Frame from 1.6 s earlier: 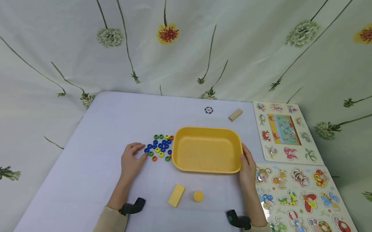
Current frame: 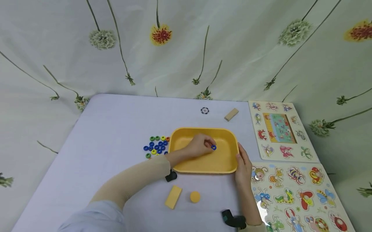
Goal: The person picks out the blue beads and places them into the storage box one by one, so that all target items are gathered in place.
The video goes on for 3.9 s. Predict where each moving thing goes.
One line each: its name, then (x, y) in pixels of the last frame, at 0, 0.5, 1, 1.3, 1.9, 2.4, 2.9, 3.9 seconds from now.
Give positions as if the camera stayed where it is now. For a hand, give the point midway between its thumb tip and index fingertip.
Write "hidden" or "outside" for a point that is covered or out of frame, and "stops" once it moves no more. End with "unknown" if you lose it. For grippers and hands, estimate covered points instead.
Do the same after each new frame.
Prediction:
blue bead: (146, 148) (146, 148) (146, 148) (146, 148) (146, 148) (163, 134) (206, 142) (210, 148)
left hand: (207, 148) (205, 145) (140, 136) (133, 141) (139, 147) (158, 134) (200, 144) (191, 142)

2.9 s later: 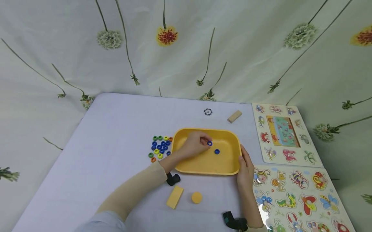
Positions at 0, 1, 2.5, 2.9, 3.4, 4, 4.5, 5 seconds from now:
blue bead: (153, 148) (153, 148) (154, 148) (163, 136) (205, 143) (209, 147) stops
left hand: (203, 144) (194, 143) (148, 147) (156, 137) (198, 143) (202, 146) (152, 134) (147, 141)

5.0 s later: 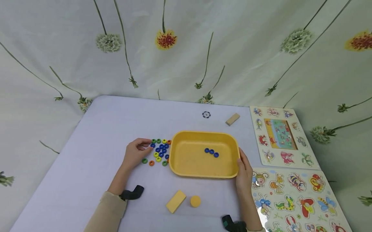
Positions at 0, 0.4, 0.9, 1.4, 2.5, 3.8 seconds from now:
blue bead: (153, 146) (153, 145) (194, 143) (203, 149) stops
blue bead: (158, 150) (158, 150) (158, 150) (158, 150) (158, 150) (193, 143)
left hand: (145, 144) (147, 143) (187, 144) (196, 149) (148, 141) (187, 144)

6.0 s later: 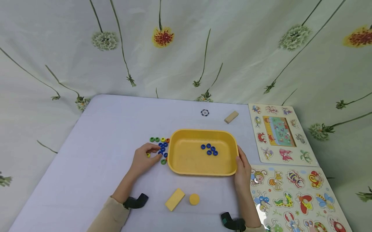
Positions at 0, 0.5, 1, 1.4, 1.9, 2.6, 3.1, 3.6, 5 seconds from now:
blue bead: (160, 153) (160, 151) (186, 139) (202, 149) stops
blue bead: (166, 155) (166, 155) (166, 155) (166, 155) (166, 155) (166, 155) (166, 155) (163, 151) (201, 147)
left hand: (154, 151) (154, 151) (180, 140) (196, 150) (198, 149) (152, 146) (158, 154) (157, 151) (192, 146)

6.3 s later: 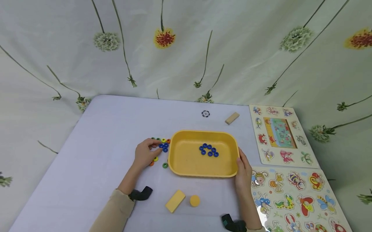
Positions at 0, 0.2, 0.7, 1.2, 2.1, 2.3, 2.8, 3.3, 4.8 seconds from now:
blue bead: (161, 146) (161, 145) (180, 137) (198, 149) (201, 153) stops
blue bead: (165, 150) (165, 150) (165, 150) (165, 150) (165, 150) (165, 150) (165, 149) (165, 148) (201, 149)
left hand: (155, 146) (155, 145) (173, 138) (191, 149) (176, 143) (160, 142) (158, 147) (158, 148) (193, 146)

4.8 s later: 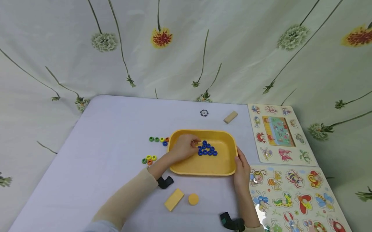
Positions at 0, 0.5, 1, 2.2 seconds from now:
blue bead: (165, 144) (165, 144) (165, 144) (190, 142)
left hand: (191, 145) (153, 135) (156, 141) (183, 143)

